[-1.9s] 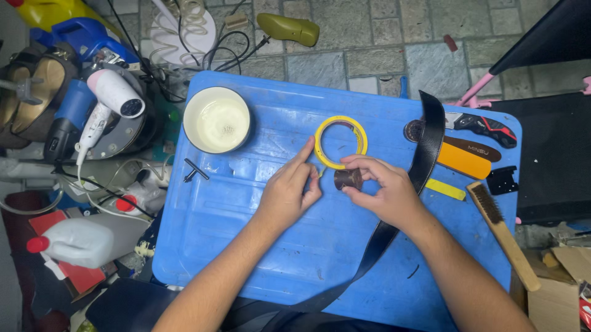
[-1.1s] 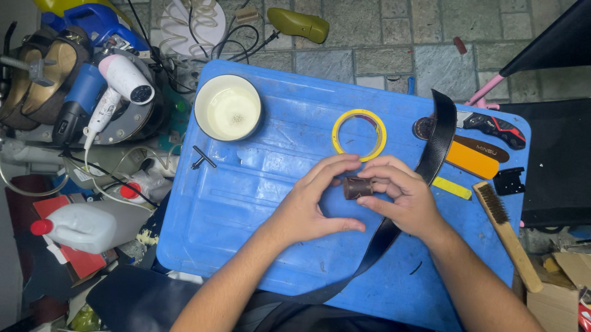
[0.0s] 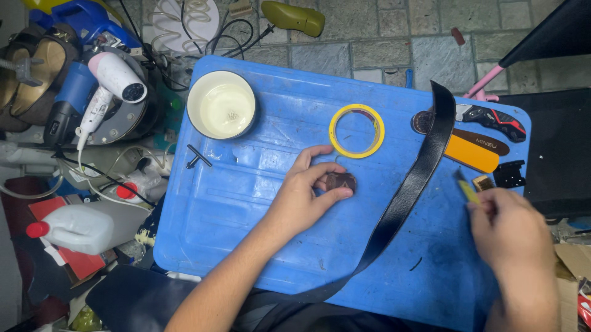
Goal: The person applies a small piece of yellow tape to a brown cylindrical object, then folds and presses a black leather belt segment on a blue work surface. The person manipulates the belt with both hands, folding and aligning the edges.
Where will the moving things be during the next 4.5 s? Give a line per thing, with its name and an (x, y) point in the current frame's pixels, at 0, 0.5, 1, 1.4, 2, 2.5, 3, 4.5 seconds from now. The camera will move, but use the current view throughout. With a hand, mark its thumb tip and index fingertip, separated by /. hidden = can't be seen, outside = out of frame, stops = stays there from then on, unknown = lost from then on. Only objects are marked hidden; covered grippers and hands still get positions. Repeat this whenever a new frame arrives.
brown leather cylinder: (341, 183) (336, 185) (338, 186) (343, 196) (340, 202) (340, 203) (344, 206) (342, 211)
yellow tape roll: (356, 131) (356, 131) (352, 128) (342, 134) (341, 136) (341, 136) (333, 140) (332, 144)
yellow-wrapped cutting blade: (467, 189) (364, 154) (361, 147) (365, 156) (383, 151) hidden hidden hidden
left hand: (347, 195)/(341, 172) (344, 198)/(340, 172) (344, 202)/(339, 174) (349, 214)/(344, 186) (348, 218)/(347, 192) (348, 217)/(346, 193) (351, 221)/(350, 196) (343, 230)/(345, 200)
right hand: (472, 203)/(483, 202) (367, 165)/(367, 160) (361, 159)/(366, 155) (359, 162)/(366, 159) (373, 163)/(384, 148) (371, 175)/(360, 163) (359, 177)/(349, 164) (355, 168)/(349, 167)

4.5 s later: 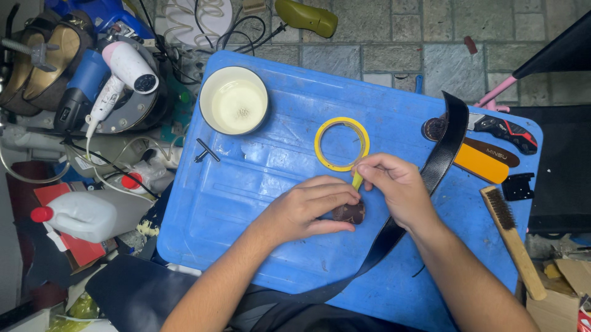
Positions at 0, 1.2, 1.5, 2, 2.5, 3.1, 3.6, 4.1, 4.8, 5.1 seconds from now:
brown leather cylinder: (350, 212) (342, 195) (341, 196) (347, 204) (346, 199) (342, 182) (343, 186) (342, 183) (338, 180) (336, 178)
small piece of yellow tape: (356, 181) (360, 197) (359, 200) (363, 207) (363, 199) (353, 178) (358, 181) (354, 174) stops
left hand: (350, 231)/(354, 201) (352, 210)/(325, 195) (351, 208)/(321, 199) (355, 207)/(325, 206) (352, 208)/(317, 206) (345, 195)/(319, 176) (355, 199)/(348, 167) (356, 196)/(343, 166) (353, 191)/(339, 164) (352, 190)/(338, 162)
right hand: (364, 170)/(357, 168) (364, 194)/(358, 188) (361, 195)/(356, 187) (362, 200)/(360, 184) (362, 182)/(357, 173) (356, 191)/(353, 171) (357, 181)/(355, 175) (360, 180)/(359, 173) (357, 182)/(353, 175) (357, 182)/(351, 174)

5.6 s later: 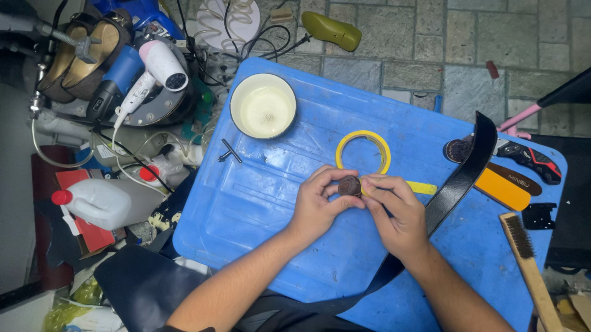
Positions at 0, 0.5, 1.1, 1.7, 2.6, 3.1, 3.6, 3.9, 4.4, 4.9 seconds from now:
brown leather cylinder: (350, 186) (349, 174) (366, 183) (375, 175) (362, 196) (359, 199) stops
yellow-wrapped cutting blade: (417, 187) (417, 187) (417, 187) (417, 187) (421, 209) (394, 230) (392, 226) stops
small piece of yellow tape: (364, 188) (352, 175) (366, 188) (368, 179) (369, 202) stops
left hand: (359, 200)/(357, 176) (346, 185)/(346, 157) (343, 177)/(355, 160) (369, 187)/(376, 157) (363, 213)/(371, 189) (364, 216)/(368, 193) (365, 218)/(375, 198) stops
right hand: (367, 198)/(364, 187) (350, 214)/(355, 211) (363, 199)/(381, 187) (377, 195)/(390, 160) (414, 205)/(419, 196) (379, 217)/(384, 207) stops

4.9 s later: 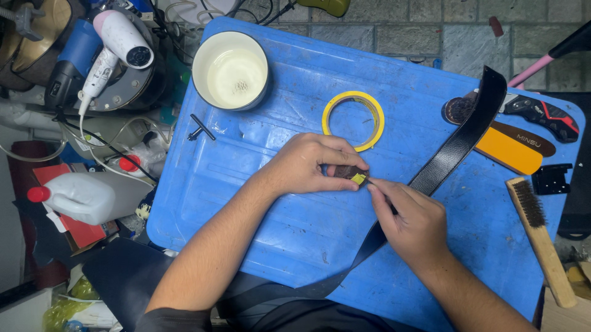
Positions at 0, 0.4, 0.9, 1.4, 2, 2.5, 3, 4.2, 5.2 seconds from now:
yellow-wrapped cutting blade: (382, 193) (383, 193) (385, 195) (382, 189) (381, 189) (383, 192) (386, 195) (394, 189) (395, 192)
left hand: (356, 190)/(364, 169) (355, 190)/(364, 169) (355, 190)/(363, 169) (354, 191)/(363, 168) (354, 189)/(363, 167) (353, 189)/(363, 168) (354, 189)/(363, 165) (356, 194)/(364, 155) (364, 193)/(364, 161)

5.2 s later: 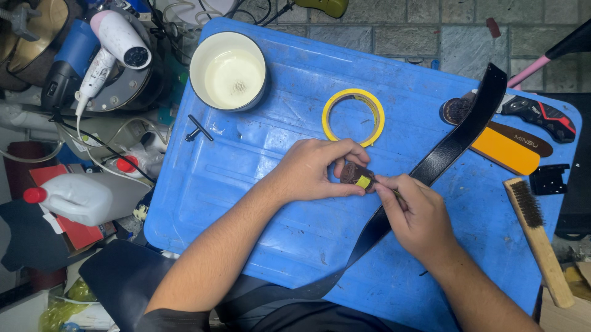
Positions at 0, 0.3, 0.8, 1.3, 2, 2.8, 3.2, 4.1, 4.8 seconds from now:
brown leather cylinder: (357, 176) (356, 175) (357, 176) (357, 177) (357, 177) (357, 175) (359, 173) (376, 165) (379, 171)
yellow-wrapped cutting blade: (393, 193) (379, 186) (387, 189) (389, 193) (390, 193) (396, 186) (399, 182) (406, 187) (416, 167)
small piece of yellow tape: (363, 182) (362, 181) (363, 184) (363, 184) (363, 184) (360, 184) (362, 179) (371, 175) (380, 176)
left hand: (362, 195)/(363, 162) (363, 194)/(363, 160) (363, 197)/(366, 158) (362, 196)/(363, 159) (362, 196)/(363, 160) (363, 197)/(364, 149) (360, 193)/(365, 155) (367, 167)/(378, 147) (380, 183)/(378, 147)
right hand: (380, 188)/(380, 183) (371, 193)/(376, 189) (373, 192)/(376, 179) (378, 193)/(375, 181) (377, 192)/(375, 181) (369, 196)/(372, 188) (384, 184)/(388, 166) (382, 182)/(387, 158) (401, 165)/(400, 152)

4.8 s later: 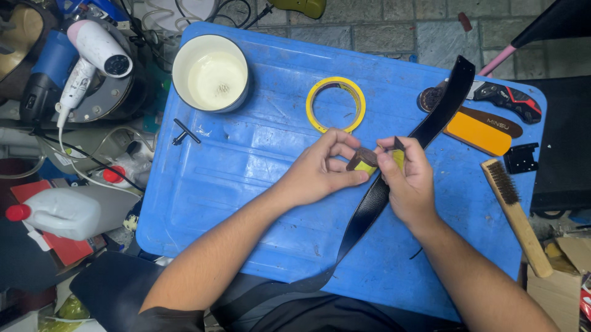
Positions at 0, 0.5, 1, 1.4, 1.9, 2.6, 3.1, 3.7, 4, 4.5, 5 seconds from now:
brown leather cylinder: (363, 162) (351, 159) (347, 156) (345, 162) stops
yellow-wrapped cutting blade: (398, 158) (405, 160) (384, 171) (377, 176) (373, 176) (376, 176) (377, 176) (391, 171) (377, 174) (361, 173) (381, 168)
small piece of yellow tape: (365, 168) (353, 162) (350, 159) (349, 163) (348, 163) (349, 163) (347, 162) (348, 161) (345, 162) stops
left hand: (365, 174)/(361, 140) (341, 173)/(359, 143) (346, 177)/(353, 143) (347, 173)/(358, 150) (345, 175)/(359, 153) (348, 174)/(359, 157) (347, 172)/(358, 156) (342, 171)/(356, 134) (338, 169)/(353, 144) stops
right hand: (383, 156)/(382, 144) (392, 158)/(388, 163) (375, 168)/(375, 162) (364, 171)/(366, 161) (361, 172)/(364, 161) (364, 172)/(365, 163) (368, 173)/(369, 166) (379, 170)/(385, 158) (371, 186)/(380, 172) (362, 183)/(356, 164) (369, 172)/(365, 155)

